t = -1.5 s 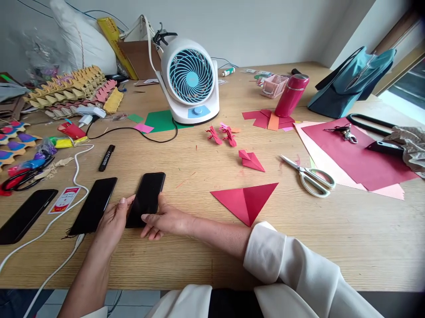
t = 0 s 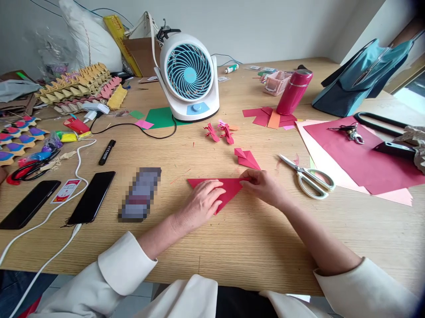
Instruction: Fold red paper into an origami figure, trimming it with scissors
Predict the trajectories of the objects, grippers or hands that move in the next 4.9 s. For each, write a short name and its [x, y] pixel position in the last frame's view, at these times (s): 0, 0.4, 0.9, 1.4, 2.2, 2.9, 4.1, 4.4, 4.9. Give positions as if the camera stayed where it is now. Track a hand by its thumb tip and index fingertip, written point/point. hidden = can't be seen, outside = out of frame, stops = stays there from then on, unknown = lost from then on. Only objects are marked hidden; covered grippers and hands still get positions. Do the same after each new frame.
red folded paper triangle: [224, 190] [242, 197] [243, 197] [241, 199] [242, 199] [239, 200] stops
left hand: [219, 199]/[227, 192] [235, 212]/[243, 203] [234, 208]/[241, 199] [230, 208]/[241, 199] [230, 209]/[240, 194] [233, 204]/[238, 189] stops
right hand: [242, 183]/[241, 186] [255, 182]/[258, 183] [252, 185]/[255, 186] [250, 187]/[252, 185] [255, 186]/[259, 190] [248, 200]/[243, 198] [252, 206]/[245, 205] stops

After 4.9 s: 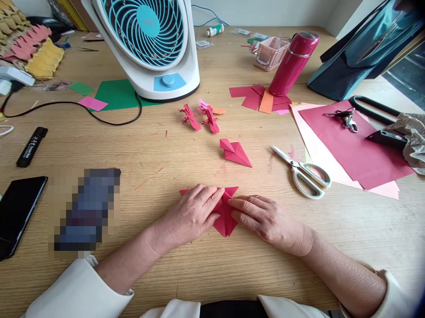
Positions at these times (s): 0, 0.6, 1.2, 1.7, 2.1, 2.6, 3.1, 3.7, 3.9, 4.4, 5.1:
left hand: [217, 212]/[226, 192] [218, 212]/[226, 192] [218, 213]/[227, 194] [218, 213]/[227, 194] [217, 214]/[226, 196] [214, 218]/[228, 203] [217, 221]/[228, 204] [218, 219]/[227, 203] [218, 220]/[227, 202] [219, 224]/[228, 205] [226, 222]/[230, 203]
right hand: [241, 218]/[233, 216] [243, 221]/[231, 216] [244, 221]/[229, 215] [242, 222]/[229, 214] [243, 223]/[227, 215] [244, 223]/[229, 217] [242, 224]/[229, 215] [241, 224]/[230, 216] [242, 224]/[230, 215] [243, 224]/[228, 215] [249, 213]/[235, 202]

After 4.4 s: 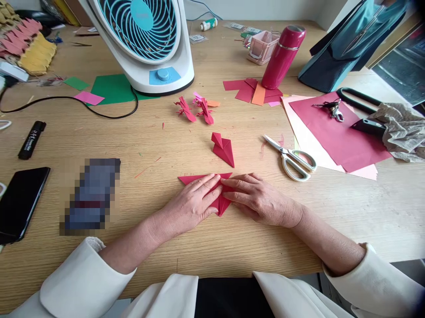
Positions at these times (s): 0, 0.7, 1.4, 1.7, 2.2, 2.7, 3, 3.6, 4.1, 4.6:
left hand: [215, 206]/[222, 189] [221, 203]/[224, 187] [218, 201]/[226, 185] [218, 200]/[226, 185] [217, 202]/[226, 186] [220, 204]/[226, 185] [218, 202]/[226, 185] [219, 204]/[227, 185] [224, 206]/[228, 184] [215, 198]/[228, 185]
right hand: [235, 204]/[223, 197] [241, 193]/[227, 184] [243, 185]/[232, 183] [244, 185]/[232, 184] [242, 193]/[238, 191] [234, 213]/[235, 202] [227, 214]/[236, 205] [224, 220]/[234, 197] [240, 219]/[241, 198] [237, 222]/[227, 204]

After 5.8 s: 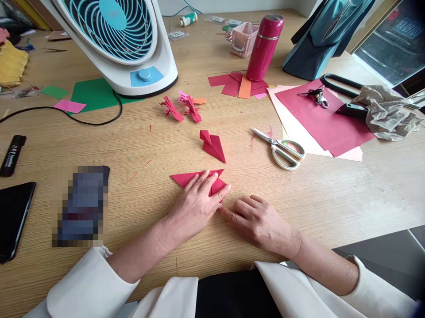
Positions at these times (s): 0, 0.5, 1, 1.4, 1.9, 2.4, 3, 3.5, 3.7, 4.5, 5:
red folded paper triangle: [216, 186] [218, 189] [208, 191] [211, 194] [210, 193] [209, 190] [206, 191] [206, 191] [206, 191] [212, 193] [216, 192]
left hand: [217, 201]/[229, 186] [215, 208]/[226, 192] [204, 185]/[203, 169] [206, 180]/[198, 172] [204, 176]/[200, 177] [199, 181]/[190, 157] [194, 174]/[193, 177] [186, 173]/[184, 178] [182, 172]/[175, 179] [202, 183]/[208, 179] [201, 186]/[214, 177]
right hand: [234, 219]/[221, 209] [237, 198]/[225, 195] [219, 188]/[217, 188] [220, 189]/[217, 190] [219, 187]/[212, 181] [220, 186]/[214, 183] [219, 187]/[212, 180] [220, 187]/[211, 179] [220, 187]/[211, 179] [220, 186]/[213, 180] [221, 184]/[213, 178]

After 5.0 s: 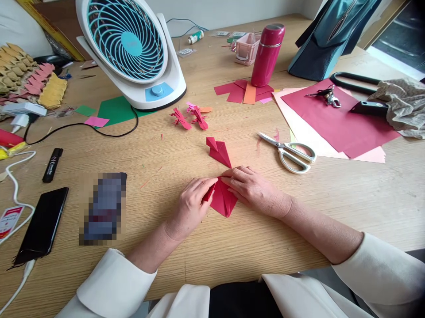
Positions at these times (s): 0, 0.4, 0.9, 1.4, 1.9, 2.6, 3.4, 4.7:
left hand: [208, 190]/[220, 182] [207, 197]/[224, 187] [211, 201]/[224, 191] [221, 220]/[224, 192] [220, 219]/[224, 190] [219, 222]/[224, 194] [226, 224]/[223, 187] [218, 208]/[219, 193]
right hand: [228, 189]/[219, 183] [228, 189]/[220, 183] [229, 189]/[219, 183] [229, 190]/[220, 182] [242, 212]/[230, 206] [242, 217]/[228, 214] [241, 219]/[226, 215] [219, 199]/[212, 182]

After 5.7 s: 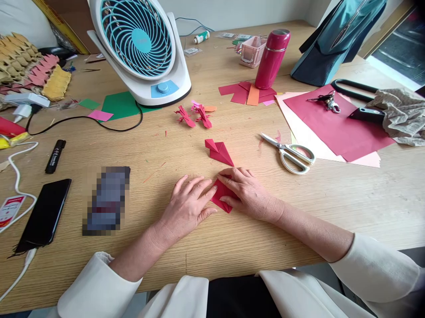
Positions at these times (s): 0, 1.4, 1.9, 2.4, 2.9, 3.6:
red folded paper triangle: [224, 194] [222, 194] [223, 191] [224, 191] [224, 189] [215, 189]
left hand: [217, 207]/[217, 189] [216, 221]/[213, 188] [206, 206]/[213, 188] [214, 184]/[212, 179] [217, 184]/[212, 182] [208, 181]/[207, 185]
right hand: [221, 197]/[217, 178] [221, 198]/[216, 178] [220, 210]/[216, 178] [226, 218]/[217, 175] [238, 170]/[235, 164] [216, 187]/[216, 179]

